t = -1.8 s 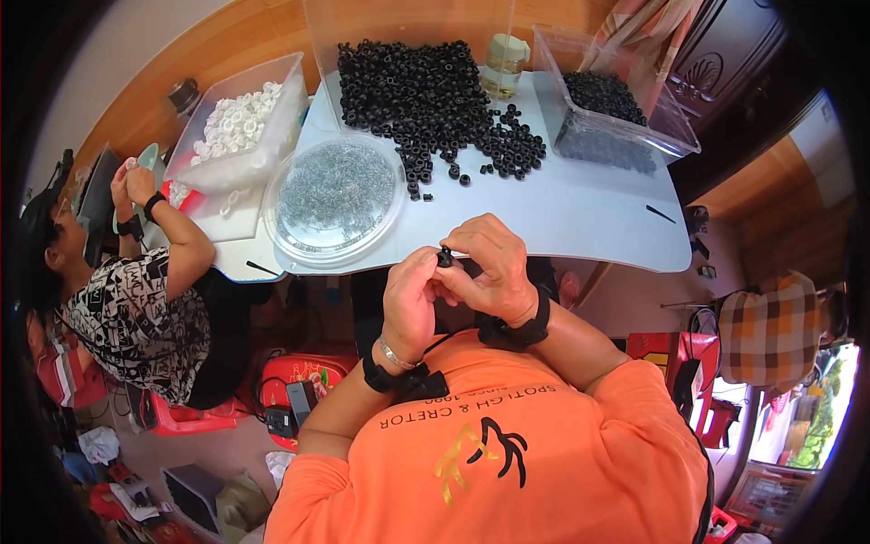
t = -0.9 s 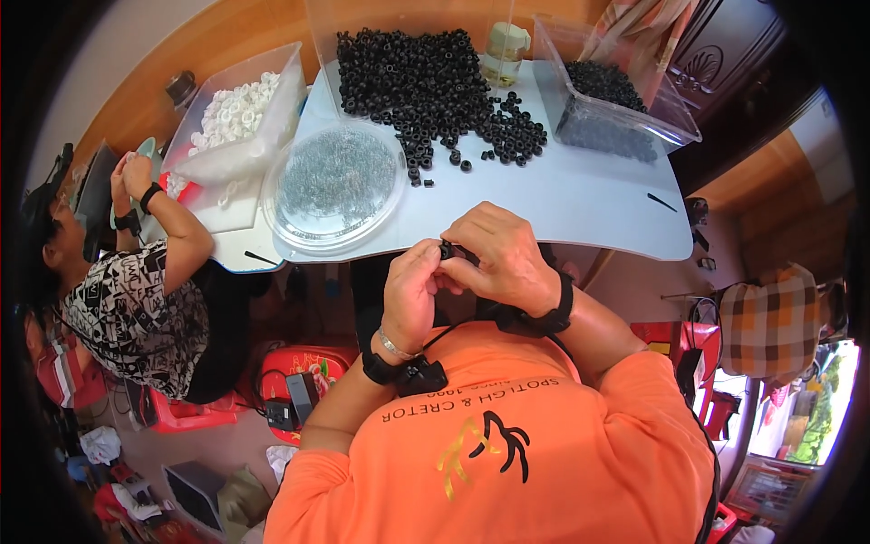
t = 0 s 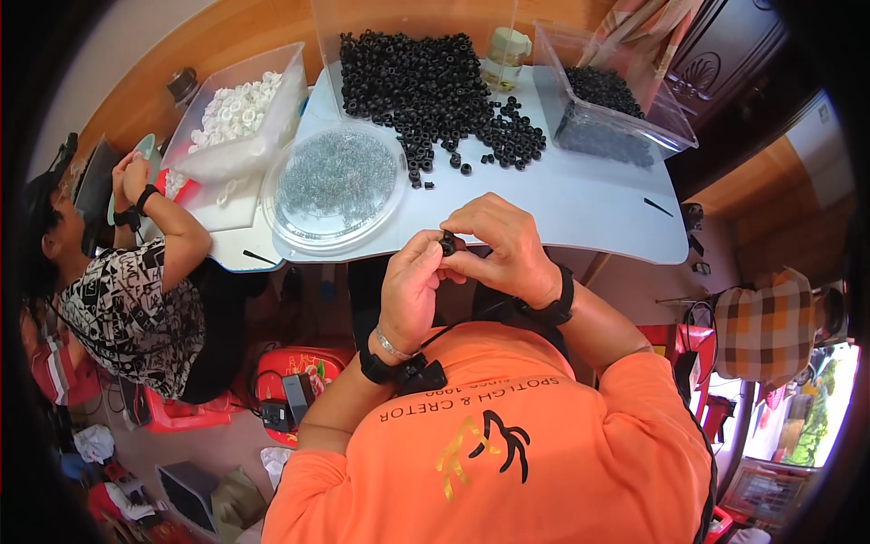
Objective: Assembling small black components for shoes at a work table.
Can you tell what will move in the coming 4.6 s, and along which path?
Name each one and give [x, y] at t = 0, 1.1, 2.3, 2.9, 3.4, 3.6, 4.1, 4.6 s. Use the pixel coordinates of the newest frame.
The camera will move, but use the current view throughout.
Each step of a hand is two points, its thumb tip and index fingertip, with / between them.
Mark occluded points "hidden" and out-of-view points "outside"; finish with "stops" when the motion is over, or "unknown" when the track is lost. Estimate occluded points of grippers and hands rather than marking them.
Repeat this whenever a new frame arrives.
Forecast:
small black plastic ring: [447, 243] [613, 27] hidden hidden hidden hidden hidden hidden
small black plastic ring: hidden hidden [457, 142] [449, 241] [448, 248] stops
left hand: [430, 243]/[458, 243] [414, 238]/[438, 236] [409, 239]/[429, 241] [431, 246]/[449, 247] stops
right hand: [449, 255]/[451, 230] [597, 42]/[603, 18] [466, 153]/[459, 140] [453, 245]/[447, 228] [454, 256]/[446, 239] stops

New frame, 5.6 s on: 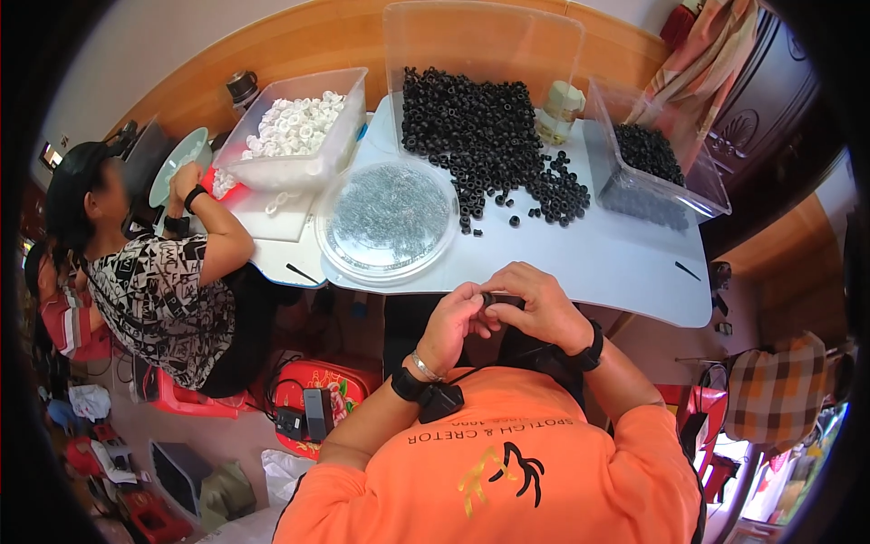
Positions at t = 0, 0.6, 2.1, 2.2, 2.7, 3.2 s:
small black plastic ring: [487, 299] [314, 229] [338, 216] [337, 217] [335, 223] [334, 224]
left hand: [477, 296]/[491, 301] [311, 234]/[315, 220] [334, 216]/[333, 212] [335, 219]/[335, 216] [331, 225]/[331, 219] [331, 226]/[332, 221]
right hand: [495, 312]/[488, 290] [501, 291]/[502, 279] [475, 229]/[475, 222] [482, 224]/[483, 221] [497, 207]/[496, 203] [475, 233]/[479, 224]

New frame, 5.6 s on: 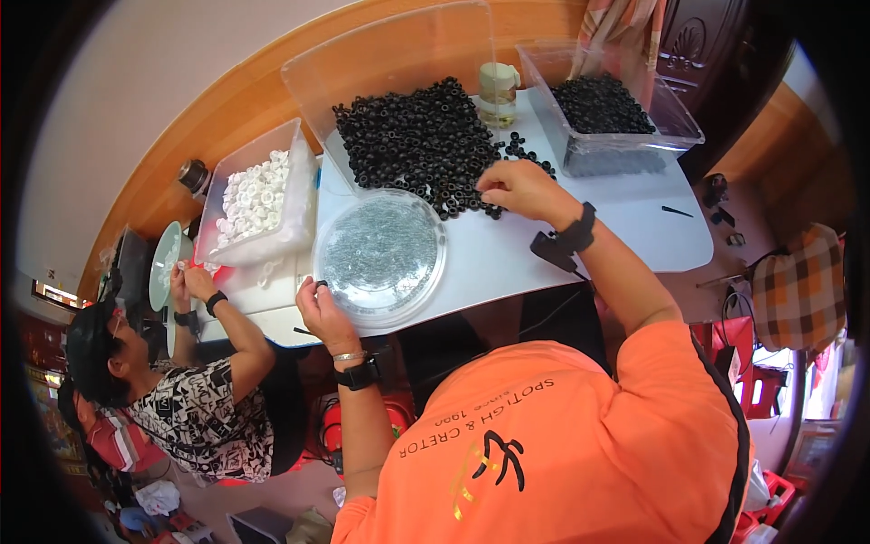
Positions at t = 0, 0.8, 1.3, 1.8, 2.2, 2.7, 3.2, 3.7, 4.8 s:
small black plastic ring: [321, 284] [442, 278] [479, 266] [480, 268] [484, 270] [484, 270] [488, 268] [493, 268] [401, 292]
left hand: [319, 289]/[316, 281] [436, 281]/[448, 275] [473, 267]/[483, 268] [477, 270]/[485, 269] [482, 272]/[488, 271] [480, 271]/[489, 269] [483, 271]/[493, 269] [485, 270]/[495, 271] [393, 297]/[408, 290]
right hand: [488, 198]/[484, 189] [533, 233]/[533, 227] [509, 164]/[507, 147] [497, 180]/[493, 157] [537, 207]/[538, 168] [505, 195]/[500, 168] [511, 156]/[506, 153] [476, 184]/[476, 174] [405, 248]/[396, 242]

